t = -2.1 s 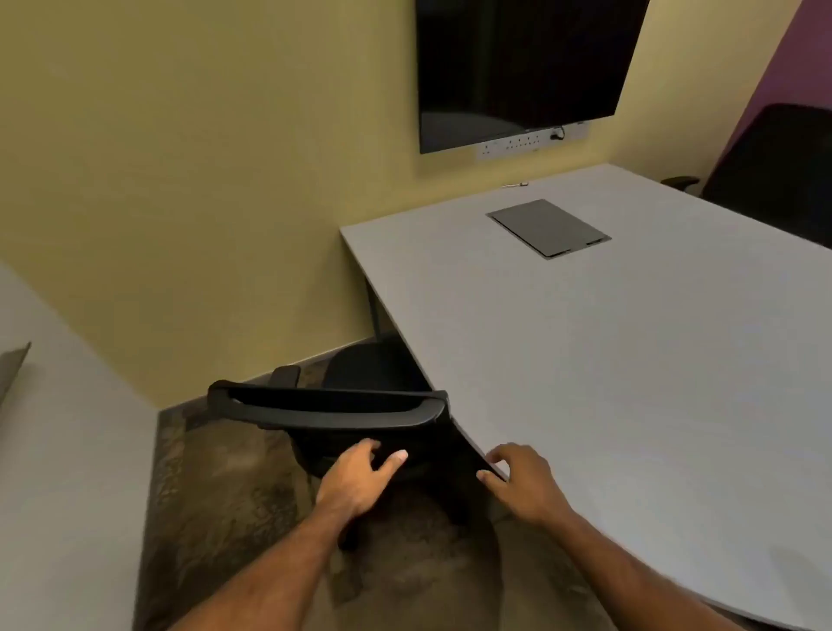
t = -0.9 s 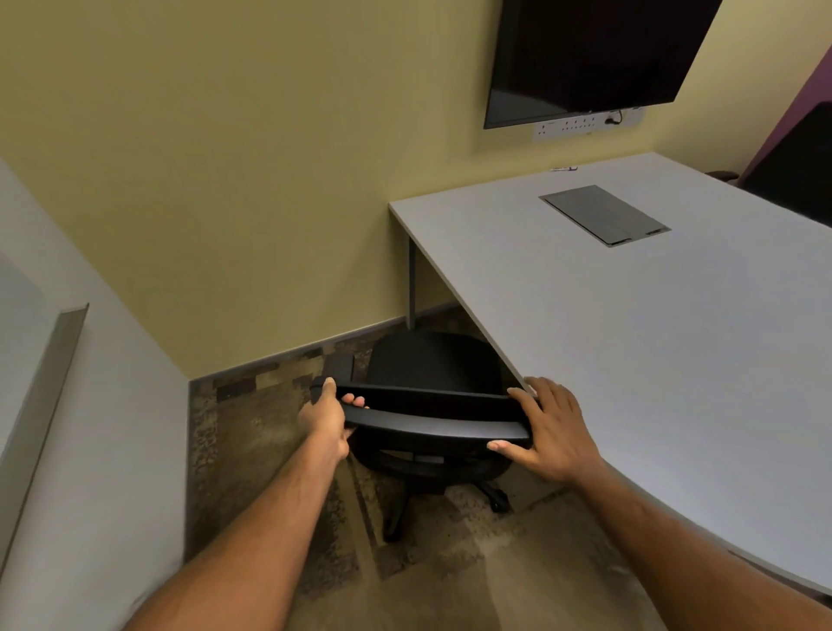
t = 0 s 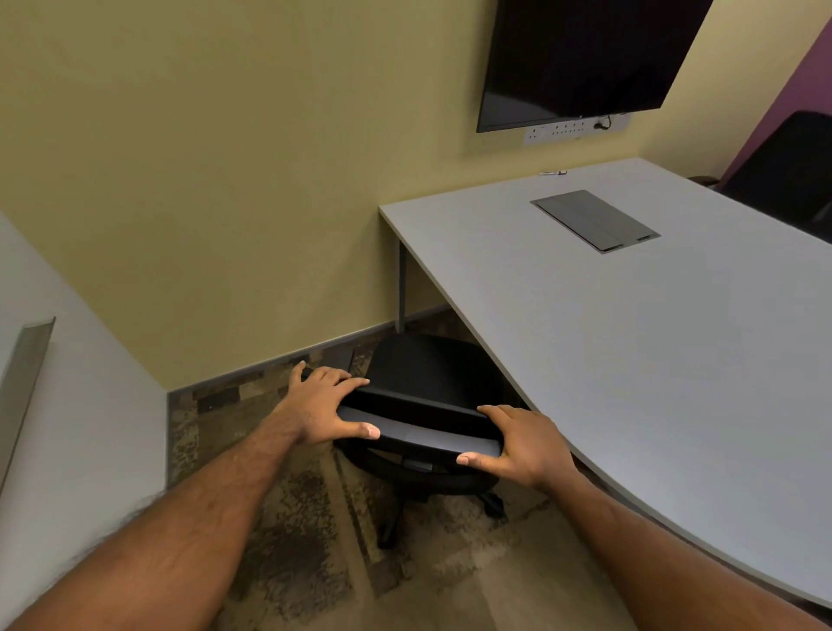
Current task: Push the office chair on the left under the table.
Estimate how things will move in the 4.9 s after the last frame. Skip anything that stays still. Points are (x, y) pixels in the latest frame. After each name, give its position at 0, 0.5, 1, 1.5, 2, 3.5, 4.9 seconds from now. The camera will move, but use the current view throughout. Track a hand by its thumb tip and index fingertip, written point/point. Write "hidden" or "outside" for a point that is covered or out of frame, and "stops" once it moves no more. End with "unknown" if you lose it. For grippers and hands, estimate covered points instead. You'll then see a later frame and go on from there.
black office chair with slotted backrest: (419, 419) (419, 385) (426, 350) (384, 314) (361, 284) (363, 243) (391, 235)
left hand: (378, 428)/(367, 378) (391, 386)/(376, 351) (386, 354)/(372, 326) (337, 314)/(343, 290) (317, 271)/(328, 245) (329, 215)/(347, 198) (379, 211)/(385, 195)
right hand: (458, 453)/(474, 404) (464, 405)/(475, 364) (456, 366)/(466, 337) (396, 331)/(425, 320) (353, 293)/(392, 300) (335, 241)/(358, 250) (389, 230)/(417, 237)

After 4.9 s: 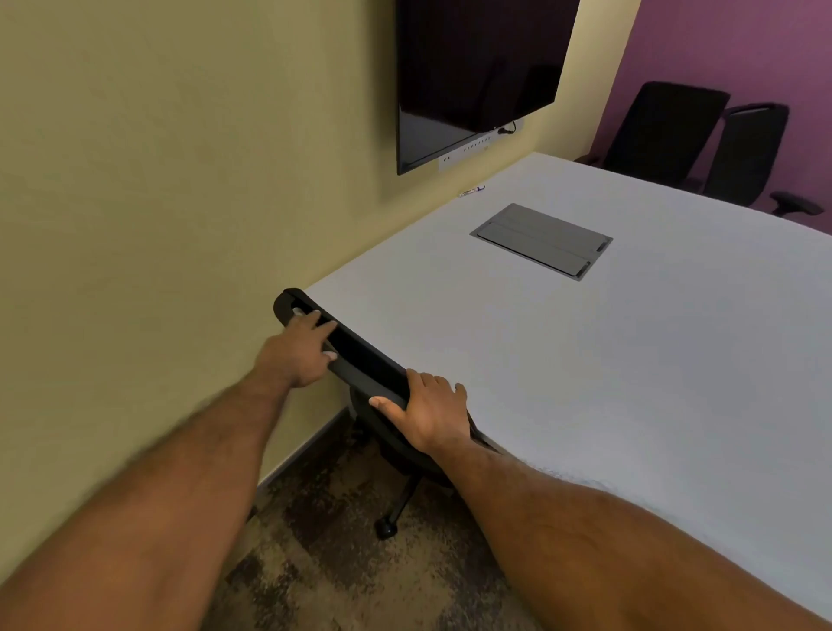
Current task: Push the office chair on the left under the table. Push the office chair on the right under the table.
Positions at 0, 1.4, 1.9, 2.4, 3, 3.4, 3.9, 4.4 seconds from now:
black office chair with slotted backrest: (377, 397) (503, 493) stops
left hand: (334, 351)/(330, 318) outside outside outside outside outside outside outside
right hand: (375, 395)/(410, 376) outside outside outside outside outside outside unknown

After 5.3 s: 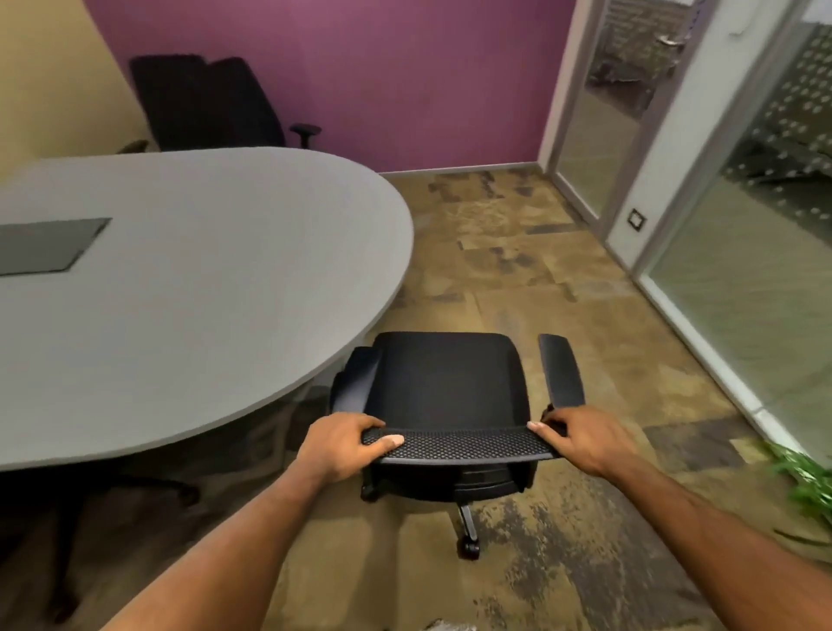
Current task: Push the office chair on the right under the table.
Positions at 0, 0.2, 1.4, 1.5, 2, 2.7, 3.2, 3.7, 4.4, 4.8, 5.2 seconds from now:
black office chair with slatted mesh back: (455, 440) (455, 447) (379, 467) (359, 463) (320, 474) (256, 473) (213, 470) (179, 486) (198, 480) (213, 476) (292, 486)
left hand: (402, 437)/(386, 423) (405, 453)/(385, 442) (351, 509)/(315, 513) (325, 501)/(294, 512) (264, 495)/(237, 507) (143, 490)/(132, 495) (59, 480)/(68, 474) (2, 490)/outside (26, 499)/(31, 475) (126, 433)/(124, 437) (285, 351)/(276, 356)
right hand: (533, 422)/(550, 435) (536, 426)/(552, 440) (450, 379)/(457, 393) (422, 372)/(429, 385) (375, 367)/(382, 379) (270, 394)/(297, 393) (198, 436)/(240, 399) (126, 477)/(192, 435) (167, 457)/(202, 432) (249, 415)/(270, 411) (374, 370)/(383, 360)

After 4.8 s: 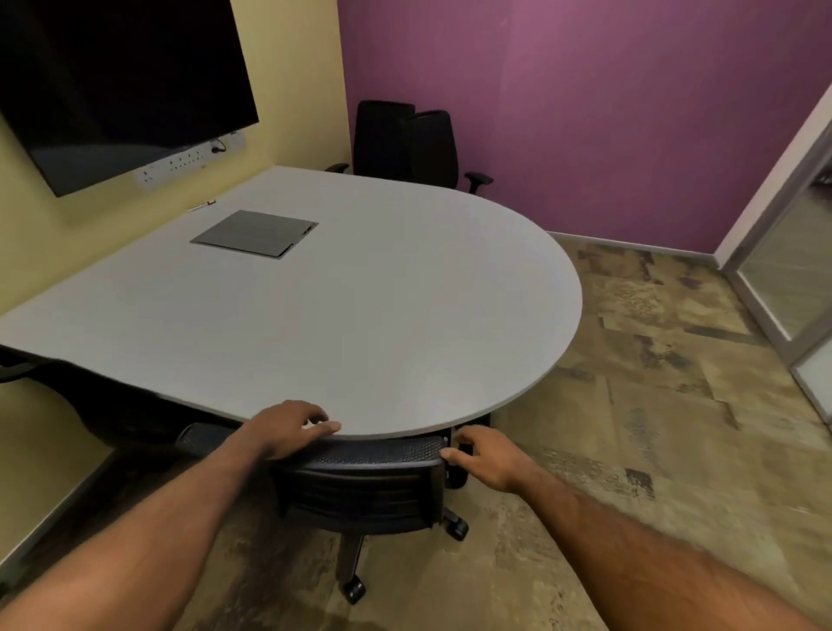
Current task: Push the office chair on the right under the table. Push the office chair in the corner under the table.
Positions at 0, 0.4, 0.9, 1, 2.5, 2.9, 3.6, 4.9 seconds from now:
black office chair with slatted mesh back: (361, 481) (366, 499) stops
left hand: (339, 423)/(327, 423) (478, 396)/(460, 394) (566, 368)/(552, 362) (579, 366)/(564, 360) (616, 228)/(606, 234) (600, 211)/(594, 216) (581, 190)/(580, 194) (512, 162)/(512, 164)
right hand: (442, 450)/(453, 451) (559, 447)/(564, 438) (667, 405)/(666, 397) (680, 398)/(679, 391) (685, 233)/(684, 234) (665, 205)/(666, 208) (631, 180)/(630, 183) (547, 145)/(547, 146)

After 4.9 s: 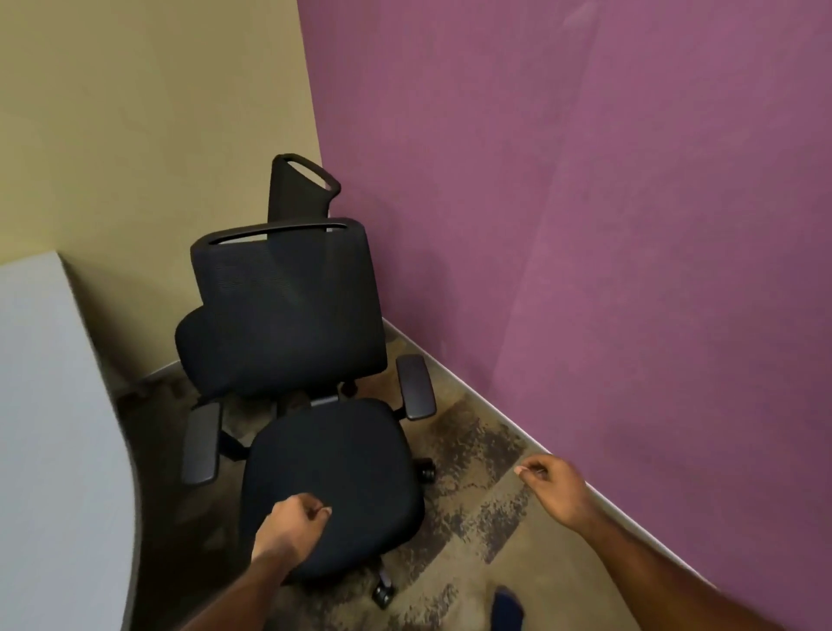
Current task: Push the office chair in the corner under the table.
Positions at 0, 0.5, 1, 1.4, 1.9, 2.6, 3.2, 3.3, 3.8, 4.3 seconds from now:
black office chair with slotted backrest: (309, 377) (309, 377) (309, 377) (309, 377) (299, 344) (347, 335) (359, 341) (357, 339) (342, 346) (333, 377)
left hand: (329, 509)/(324, 517) (376, 400)/(372, 407) (364, 352)/(355, 360) (360, 252)/(336, 256) (367, 232)/(341, 215) (422, 232)/(406, 230) (436, 243)/(431, 251) (436, 246)/(432, 251) (415, 254)/(412, 251) (398, 274)/(388, 275)
right hand: (515, 474)/(516, 474) (495, 349)/(496, 349) (452, 278)/(454, 276) (398, 250)/(400, 251) (386, 230)/(388, 230) (353, 217)/(350, 222) (341, 236)/(325, 227) (335, 237)/(317, 221) (301, 251)/(274, 233) (286, 279)/(277, 288)

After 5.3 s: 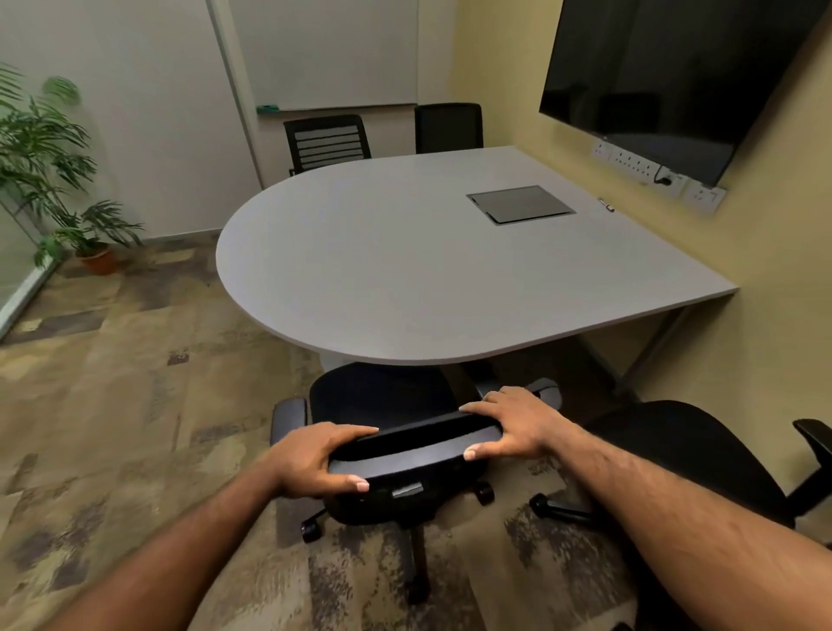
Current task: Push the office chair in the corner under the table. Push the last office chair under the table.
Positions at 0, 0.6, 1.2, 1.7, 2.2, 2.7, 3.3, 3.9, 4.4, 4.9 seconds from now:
black office chair with slotted backrest: (406, 455) (365, 419) (358, 391) (353, 383) (360, 386) (374, 386) (374, 386) (374, 386) (374, 386) hidden
black office chair with slotted backrest: (709, 475) (709, 475) (709, 475) (709, 475) (709, 475) (709, 475) (709, 475) (709, 475) (709, 475) outside
left hand: (367, 480)/(376, 423) (289, 397)/(295, 359) (274, 344)/(283, 322) (275, 330)/(276, 305) (289, 335)/(282, 310) (347, 397)/(326, 345) (550, 514)/(537, 466) (817, 555)/(797, 507) outside outside
right hand: (464, 451)/(462, 405) (362, 399)/(389, 364) (333, 353)/(366, 333) (321, 339)/(358, 327) (343, 346)/(367, 327) (405, 412)/(421, 366) (682, 561)/(699, 509) outside outside outside

